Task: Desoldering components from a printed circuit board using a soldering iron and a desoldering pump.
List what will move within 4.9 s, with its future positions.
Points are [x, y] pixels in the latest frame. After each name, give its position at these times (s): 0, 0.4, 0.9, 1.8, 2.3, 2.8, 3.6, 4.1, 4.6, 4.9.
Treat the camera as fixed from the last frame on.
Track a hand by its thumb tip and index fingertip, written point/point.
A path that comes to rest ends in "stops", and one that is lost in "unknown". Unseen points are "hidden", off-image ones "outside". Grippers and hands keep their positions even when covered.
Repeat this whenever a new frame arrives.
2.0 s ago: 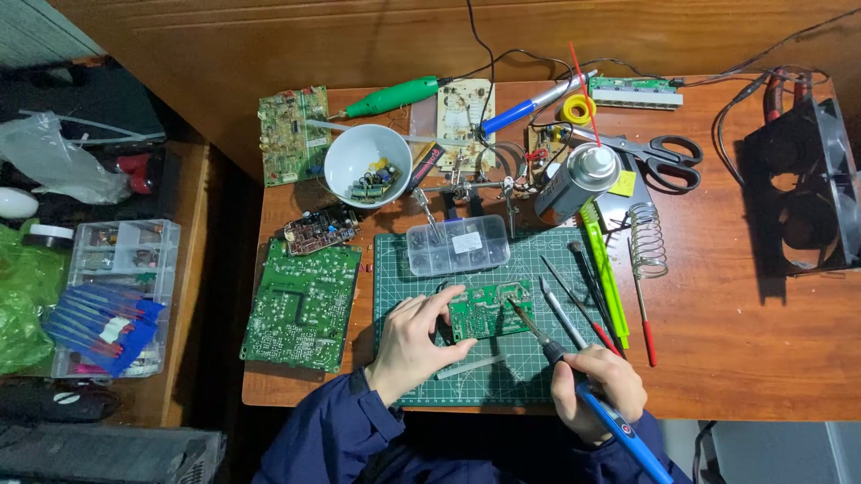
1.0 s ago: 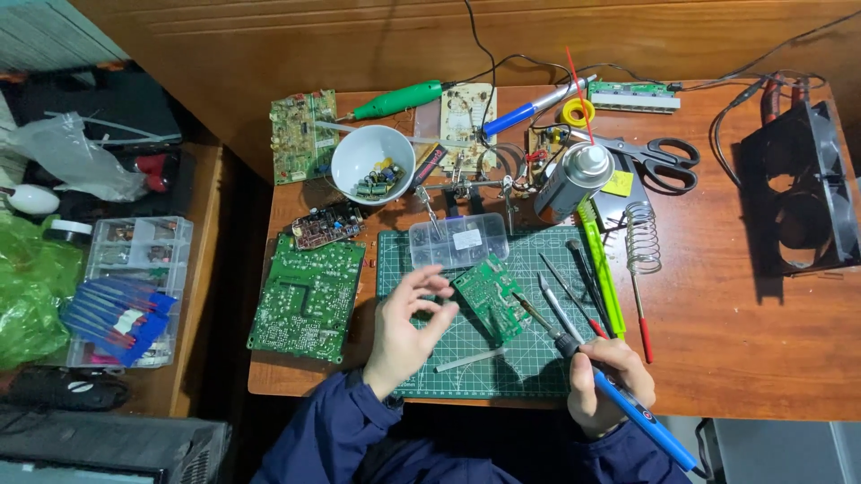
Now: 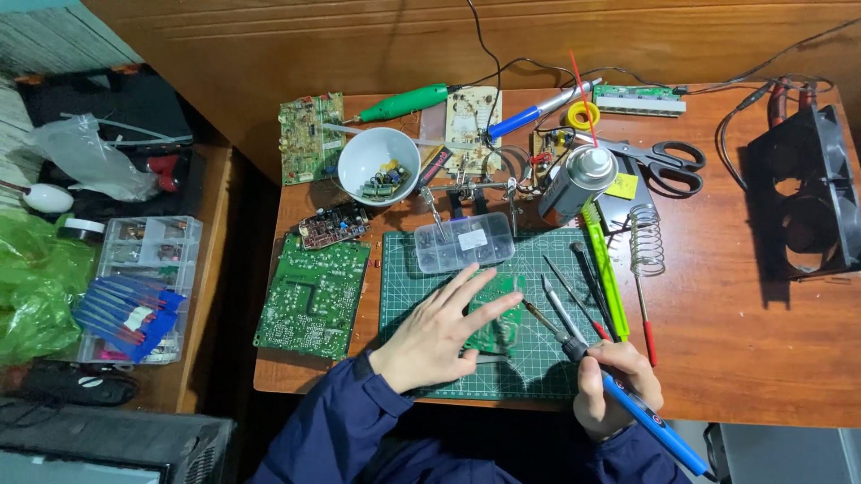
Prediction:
blue-handled soldering iron with display: [612, 387] [609, 385] [606, 386] [577, 383] [575, 386] [572, 386] stops
small green circuit board: [495, 312] [488, 310] [501, 303] [503, 291] stops
left hand: [467, 340]/[518, 296] [516, 355]/[496, 280] [485, 344]/[481, 285] [474, 324]/[462, 317] [471, 323]/[458, 318] stops
right hand: [589, 357]/[594, 353] [589, 357]/[593, 354] [581, 359]/[587, 354] [552, 356]/[556, 358] [548, 356]/[552, 359] [543, 358]/[550, 359] [546, 358]/[552, 360] [546, 357]/[550, 361] [545, 359]/[552, 363] [542, 363]/[549, 363]

